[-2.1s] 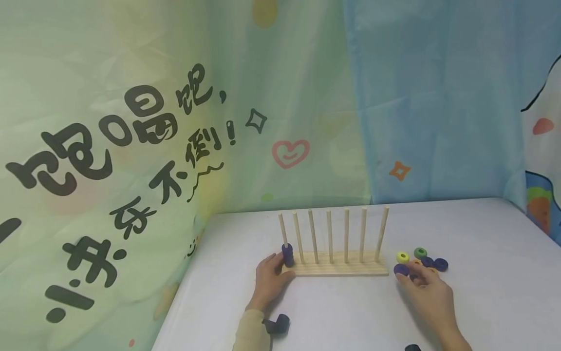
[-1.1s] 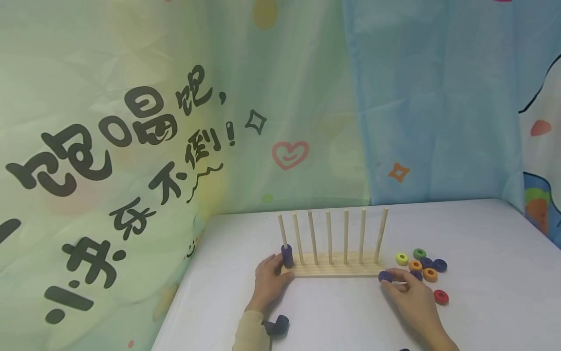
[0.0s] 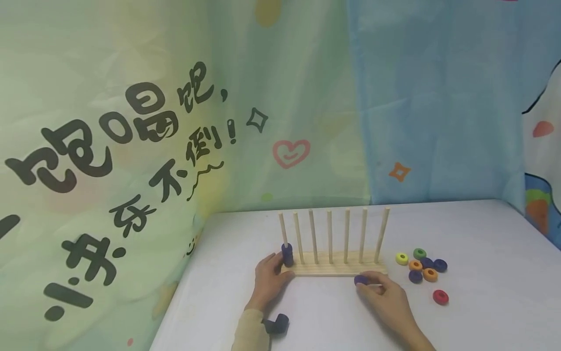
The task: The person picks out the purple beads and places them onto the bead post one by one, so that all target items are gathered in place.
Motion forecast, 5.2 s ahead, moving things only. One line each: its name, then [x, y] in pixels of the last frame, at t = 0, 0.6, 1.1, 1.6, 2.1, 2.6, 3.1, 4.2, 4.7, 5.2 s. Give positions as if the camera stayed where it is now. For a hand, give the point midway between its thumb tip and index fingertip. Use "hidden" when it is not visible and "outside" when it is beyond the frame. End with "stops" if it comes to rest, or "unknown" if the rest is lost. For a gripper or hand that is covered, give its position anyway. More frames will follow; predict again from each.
purple bead: [361, 280] [343, 274] [327, 262] [311, 248] [295, 225] [287, 214] [284, 210] [282, 212] stops
right hand: [363, 275] [346, 269] [330, 259] [314, 245] [300, 223] [293, 213] [288, 208] stops

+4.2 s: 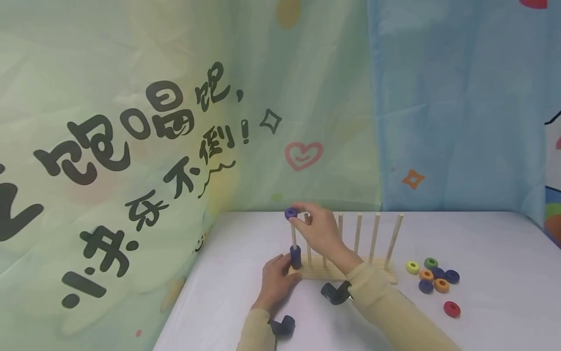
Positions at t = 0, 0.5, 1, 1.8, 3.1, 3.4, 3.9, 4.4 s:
purple bead: [291, 214] [292, 217] [292, 218] [294, 244] stops
right hand: [297, 212] [297, 214] [298, 215] [298, 215] [319, 247] [325, 255] [337, 267] [358, 272]

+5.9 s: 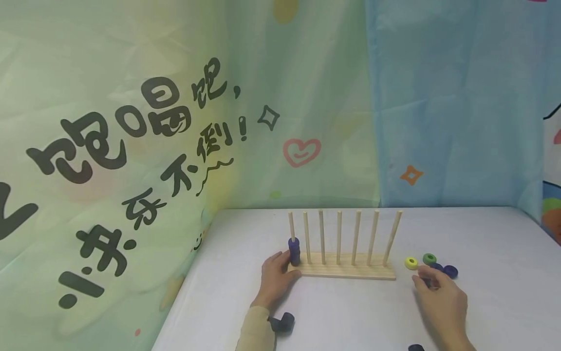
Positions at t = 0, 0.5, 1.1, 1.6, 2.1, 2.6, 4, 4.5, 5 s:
purple bead: [426, 282] [422, 282] [422, 280] [422, 282] [419, 283] [420, 279] [408, 272] [391, 274] [371, 279]
right hand: [421, 270] [428, 270] [428, 273] [426, 275] [423, 280] [422, 274] [410, 268] [392, 270] [372, 274]

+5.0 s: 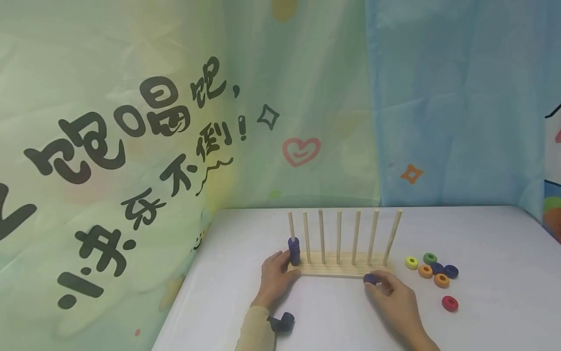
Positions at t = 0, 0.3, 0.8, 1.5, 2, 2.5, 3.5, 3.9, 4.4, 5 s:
purple bead: [371, 279] [362, 279] [349, 273] [331, 259] [322, 246] [312, 232] [293, 209] [290, 208] [291, 212] [291, 215]
right hand: [372, 274] [364, 275] [351, 270] [334, 256] [326, 244] [316, 231] [299, 208] [295, 206] [296, 209] [297, 213]

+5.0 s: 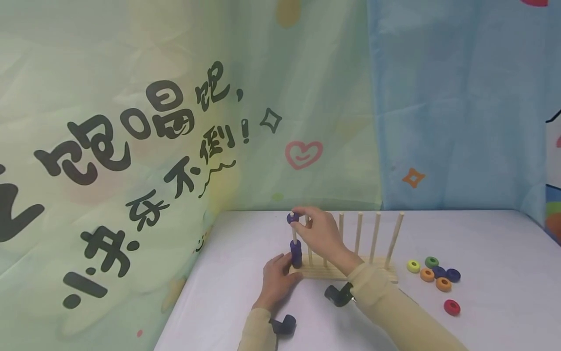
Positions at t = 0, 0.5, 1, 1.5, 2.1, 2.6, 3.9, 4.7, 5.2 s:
purple bead: [293, 217] [295, 238] stops
right hand: [299, 215] [299, 215] [302, 215] [313, 228] [329, 244] [342, 253] [386, 261] [427, 258] [457, 261]

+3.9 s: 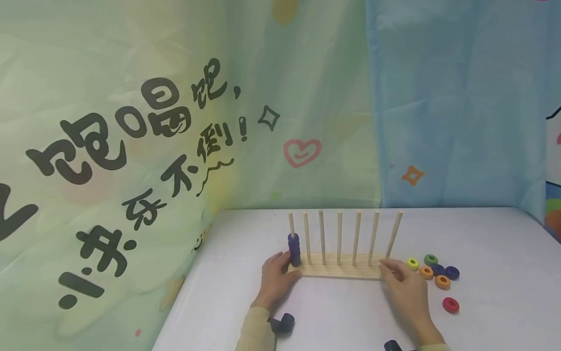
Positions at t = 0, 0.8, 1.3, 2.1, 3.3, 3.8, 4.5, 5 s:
purple bead: [451, 273] [451, 273] [451, 273] [452, 272] [452, 274] [454, 267] [431, 264] [408, 264]
right hand: [385, 259] [426, 257] [456, 259] [464, 267] [461, 270] [462, 264] [434, 259] [411, 259]

